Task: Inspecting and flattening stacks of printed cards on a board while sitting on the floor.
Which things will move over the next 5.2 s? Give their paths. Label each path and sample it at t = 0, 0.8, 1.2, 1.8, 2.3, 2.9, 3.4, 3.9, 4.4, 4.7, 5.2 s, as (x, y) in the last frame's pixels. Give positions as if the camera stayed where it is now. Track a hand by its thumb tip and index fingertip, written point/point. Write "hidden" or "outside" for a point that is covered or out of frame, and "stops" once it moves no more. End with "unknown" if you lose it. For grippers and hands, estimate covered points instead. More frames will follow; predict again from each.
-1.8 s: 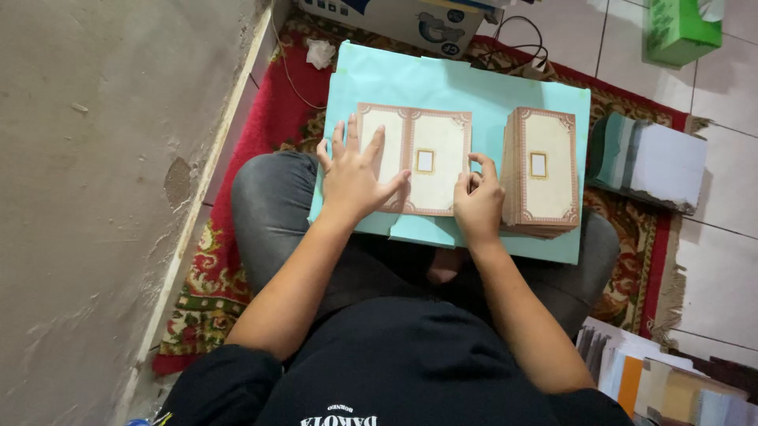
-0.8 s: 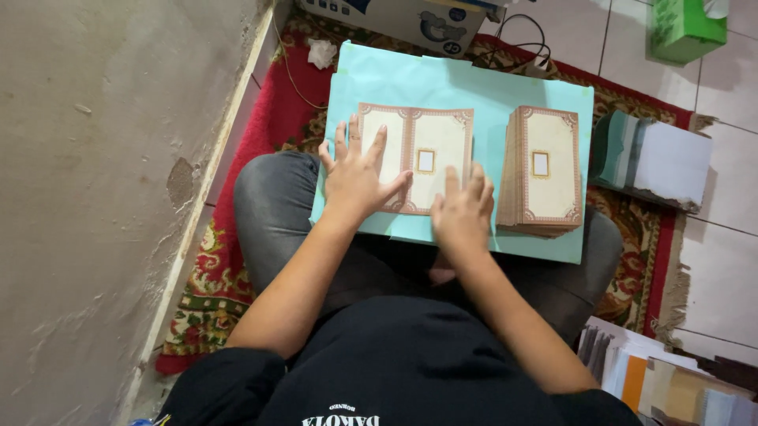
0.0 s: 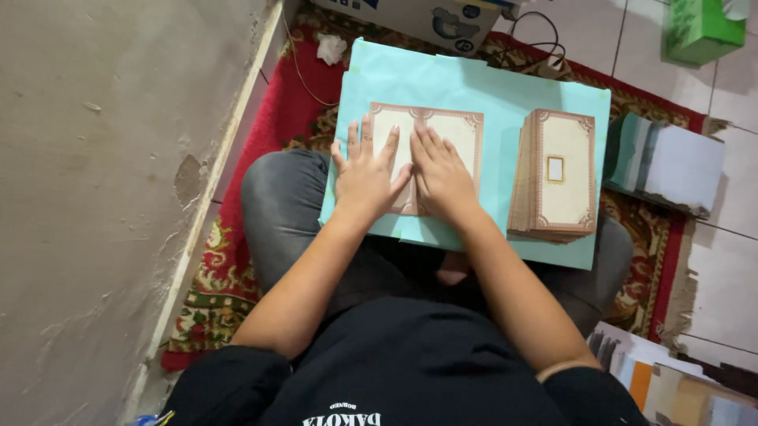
cream folding card with brown ornate border: (565, 170) (565, 170) (565, 170) (565, 170) (565, 170) (563, 171) (564, 168) (442, 148) (429, 161) stops
left hand: (410, 167)/(397, 131) (428, 130)/(421, 96) (431, 195)/(429, 159) (418, 193)/(423, 158) (423, 178)/(426, 140) (417, 185)/(422, 147) (414, 187)/(419, 153) (326, 150)/(339, 115) (425, 187)/(419, 150) (425, 188)/(420, 148) (424, 187)/(415, 143)
right hand: (417, 169)/(411, 134) (452, 167)/(465, 137) (451, 168)/(467, 134) (450, 167)/(465, 134) (448, 167)/(465, 136) (553, 193)/(606, 177) (551, 195)/(602, 172) (476, 169)/(487, 153) (471, 184)/(496, 147) (458, 196)/(491, 155) (442, 198)/(467, 165)

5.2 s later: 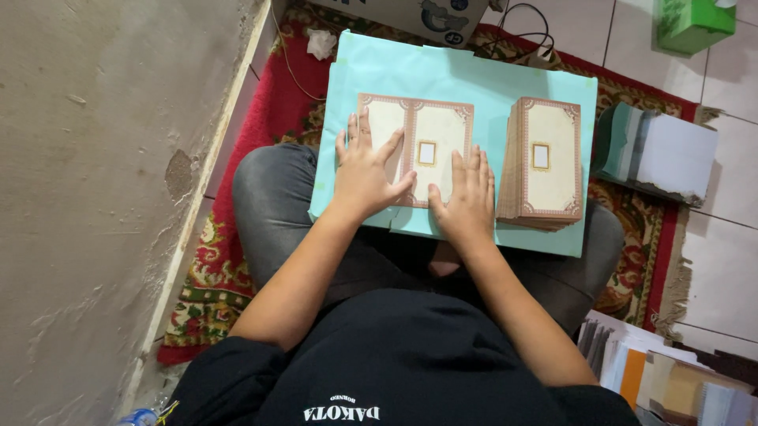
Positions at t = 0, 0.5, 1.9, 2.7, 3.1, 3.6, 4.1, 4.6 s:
left hand: (412, 177)/(402, 133) (405, 162)/(397, 123) (393, 160)/(391, 124) (422, 130)/(410, 93) (415, 172)/(414, 136) (413, 186)/(415, 146) (415, 158)/(411, 124) (406, 176)/(409, 140)
right hand: (430, 187)/(454, 155) (414, 192)/(424, 157) (410, 143)/(414, 106) (437, 165)/(455, 131) (436, 165)/(455, 129) (435, 164)/(454, 129) (435, 163)/(454, 129) (526, 178)/(553, 162)

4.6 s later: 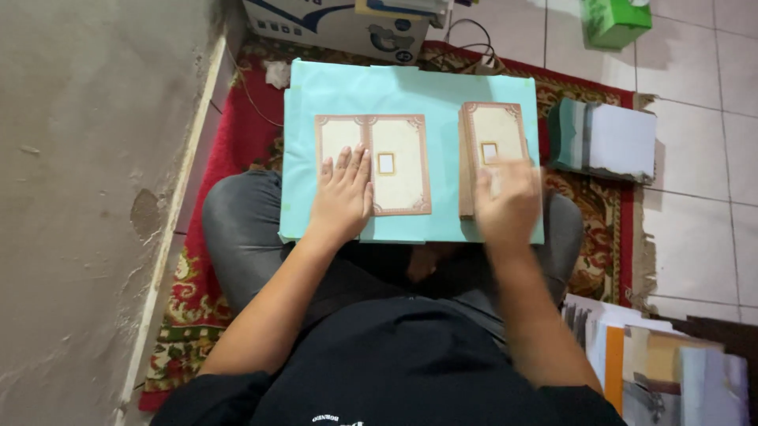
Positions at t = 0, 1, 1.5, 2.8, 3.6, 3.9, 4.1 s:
cream folding card with brown ornate border: (497, 151) (371, 125) (375, 160) (374, 166) stops
left hand: (371, 187)/(369, 153) (301, 169)/(311, 149) (375, 183)/(349, 151) (370, 184)/(358, 150) (358, 185)/(355, 149) stops
right hand: (481, 175)/(503, 157) (418, 142)/(425, 122) (417, 169)/(431, 132) (377, 180)/(365, 146) (367, 136)/(362, 104) (372, 198)/(363, 164) (369, 157)/(366, 126)

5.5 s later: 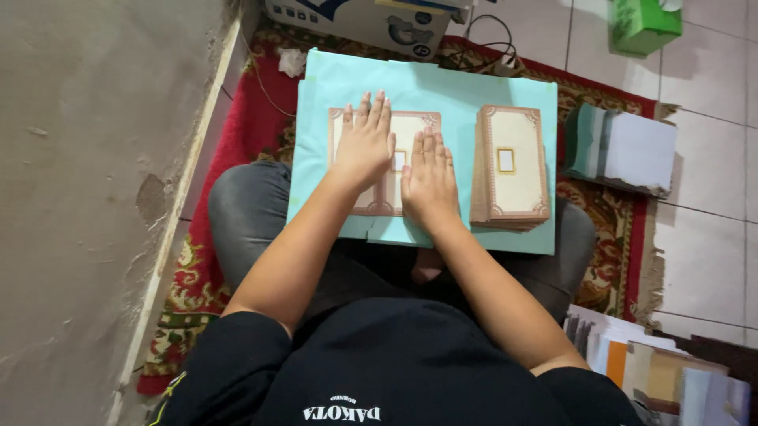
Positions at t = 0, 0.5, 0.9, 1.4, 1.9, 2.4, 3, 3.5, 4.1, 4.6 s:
left hand: (394, 137)/(387, 104) (369, 160)/(364, 124) (367, 159)/(361, 123) (366, 159)/(360, 125) (396, 141)/(385, 107) (392, 145)/(375, 109) (386, 178)/(387, 142) (379, 178)/(385, 147) (378, 167)/(381, 151) (358, 160)/(370, 151)
right hand: (405, 170)/(418, 136) (379, 190)/(376, 154) (380, 166)/(371, 129) (389, 139)/(393, 105) (409, 174)/(422, 138) (409, 174)/(423, 138) (409, 173)/(421, 139) (510, 192)/(570, 166) (507, 188)/(552, 174) (527, 185)/(550, 178)

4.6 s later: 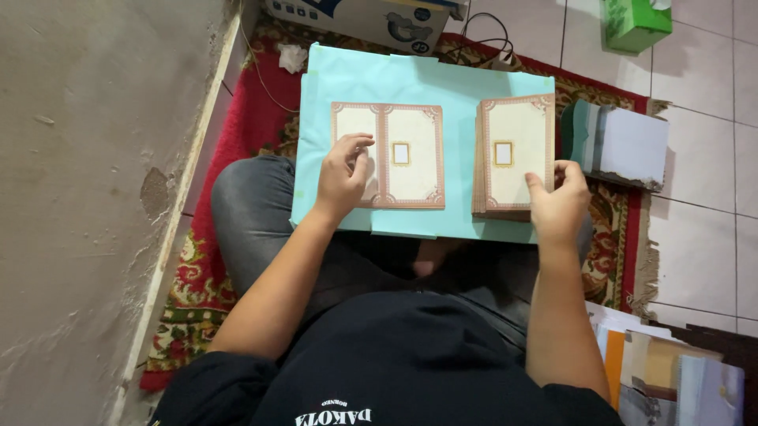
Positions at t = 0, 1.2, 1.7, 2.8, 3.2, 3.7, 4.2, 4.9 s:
cream folding card with brown ornate border: (519, 151) (395, 132) (392, 152) stops
left hand: (364, 153)/(375, 144) (348, 136)/(367, 110) (384, 172)/(358, 134) (371, 170)/(358, 134) (370, 170)/(358, 134) (371, 168)/(355, 134) (370, 170)/(352, 134) (392, 143)/(381, 109)
right hand: (527, 177)/(550, 171) (459, 153)/(467, 133) (441, 179)/(431, 158) (384, 173)/(377, 139) (387, 165)/(382, 127) (382, 155)/(378, 118) (396, 140)/(410, 110) (405, 148)/(423, 118)

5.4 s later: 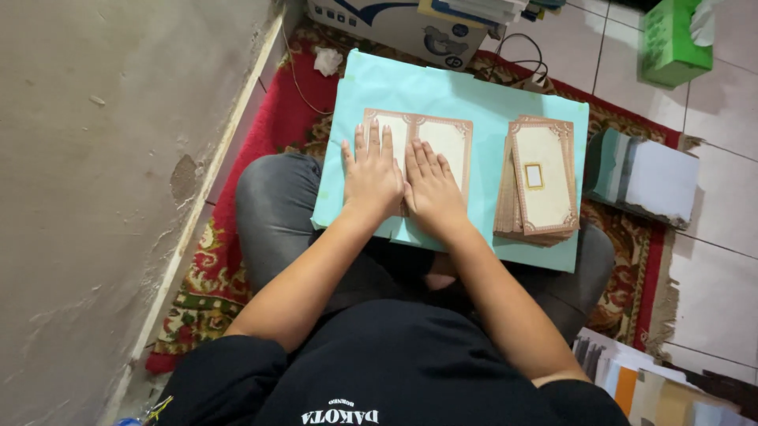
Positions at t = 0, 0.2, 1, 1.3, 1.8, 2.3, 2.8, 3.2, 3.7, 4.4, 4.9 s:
left hand: (395, 164)/(387, 129) (396, 165)/(387, 130) (393, 163)/(384, 128) (394, 164)/(385, 129) (425, 151)/(423, 119) (415, 187)/(421, 155) (418, 201)/(422, 166) (429, 151)/(422, 117) (413, 189)/(424, 155) (412, 192)/(422, 160) (411, 191)/(422, 161)
right hand: (405, 186)/(409, 149) (402, 165)/(406, 129) (403, 153)/(408, 119) (411, 183)/(417, 148) (434, 180)/(458, 150) (432, 178)/(456, 148) (433, 179)/(456, 148) (435, 179)/(458, 149) (483, 195)/(486, 178) (534, 210)/(583, 199) (539, 215)/(589, 197)

